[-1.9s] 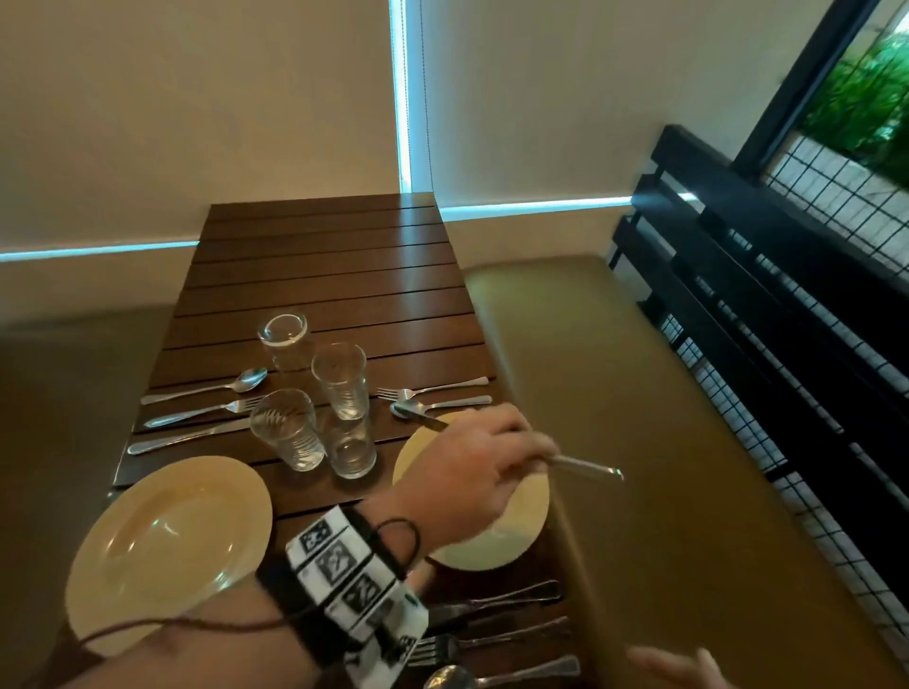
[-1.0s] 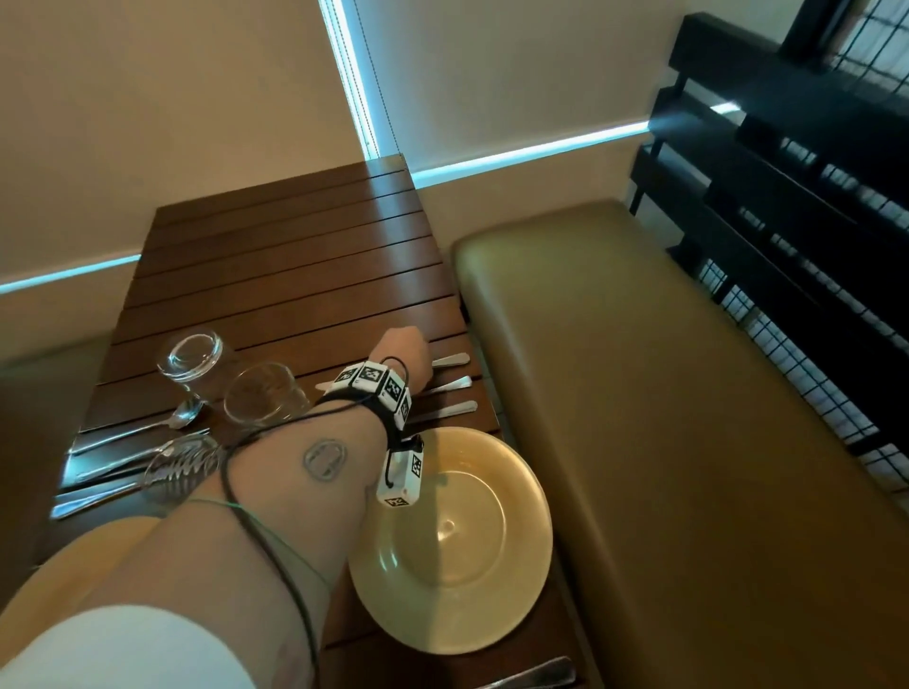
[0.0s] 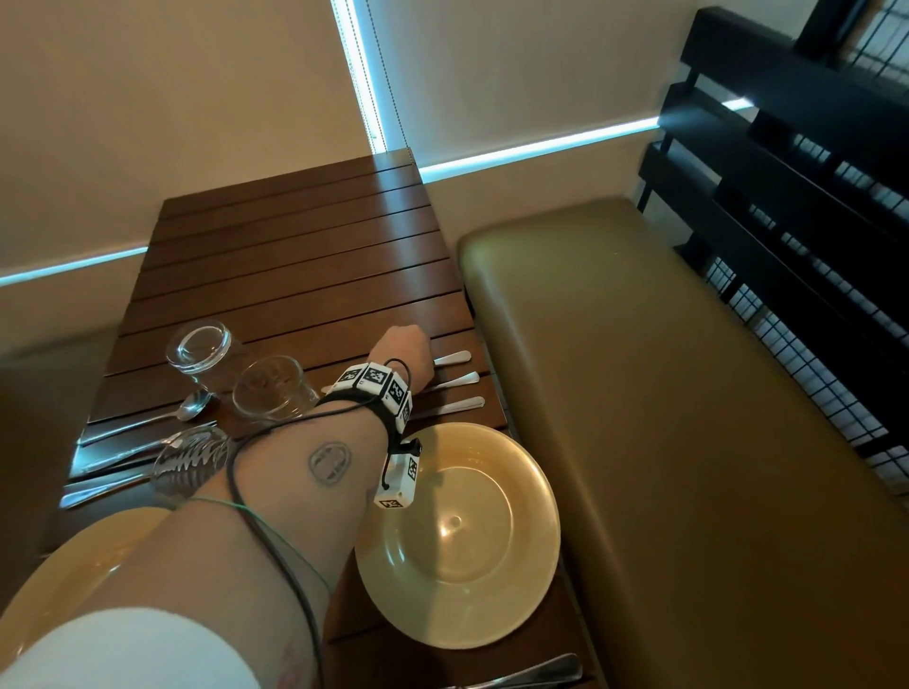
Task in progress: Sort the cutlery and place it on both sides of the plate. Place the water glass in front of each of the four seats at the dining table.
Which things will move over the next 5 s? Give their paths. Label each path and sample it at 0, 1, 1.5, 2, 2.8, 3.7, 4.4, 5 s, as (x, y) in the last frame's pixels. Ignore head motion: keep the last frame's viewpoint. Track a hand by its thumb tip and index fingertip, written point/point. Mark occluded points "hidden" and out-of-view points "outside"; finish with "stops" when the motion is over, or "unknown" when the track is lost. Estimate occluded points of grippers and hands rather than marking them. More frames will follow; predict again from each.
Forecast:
ribbed drinking glass: (193, 466) (193, 466) (193, 466) (193, 466) (204, 493) outside outside outside
smooth rounded drinking glass: (301, 476) (301, 476) (301, 476) (301, 476) (289, 509) outside outside outside

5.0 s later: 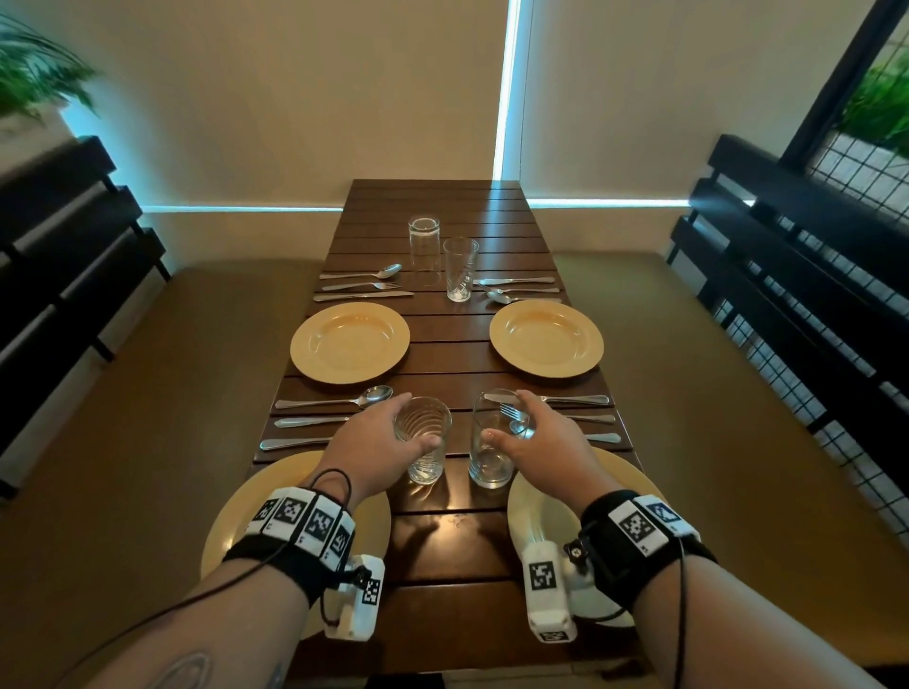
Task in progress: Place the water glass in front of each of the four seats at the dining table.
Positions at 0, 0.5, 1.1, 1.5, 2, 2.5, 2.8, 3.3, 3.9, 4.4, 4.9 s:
tall smooth drinking glass: (425, 243) (425, 243) (425, 243) (427, 247) (412, 196) (417, 210) (422, 234) (420, 311) (421, 348) (422, 344) (426, 339)
ribbed tapered drinking glass: (460, 269) (460, 269) (460, 269) (458, 271) (461, 275) (461, 277) (462, 294) (475, 334) (465, 355) (471, 353) (479, 348)
left hand: (440, 434)/(408, 388) (427, 398)/(381, 352) (413, 281)/(392, 264) (437, 273)/(417, 254) (413, 216)/(394, 199) (428, 205)/(401, 185) (439, 236)/(420, 206) (431, 323)/(423, 275) (439, 339)/(412, 296) (431, 332)/(418, 302) (433, 326)/(421, 298)
right hand: (485, 430)/(520, 388) (499, 410)/(550, 359) (462, 238)/(491, 219) (435, 252)/(455, 227) (441, 260)/(456, 247) (440, 262)/(458, 245) (447, 277)/(456, 269) (473, 328)/(468, 289) (450, 354)/(455, 303) (465, 340)/(470, 307) (471, 335)/(479, 306)

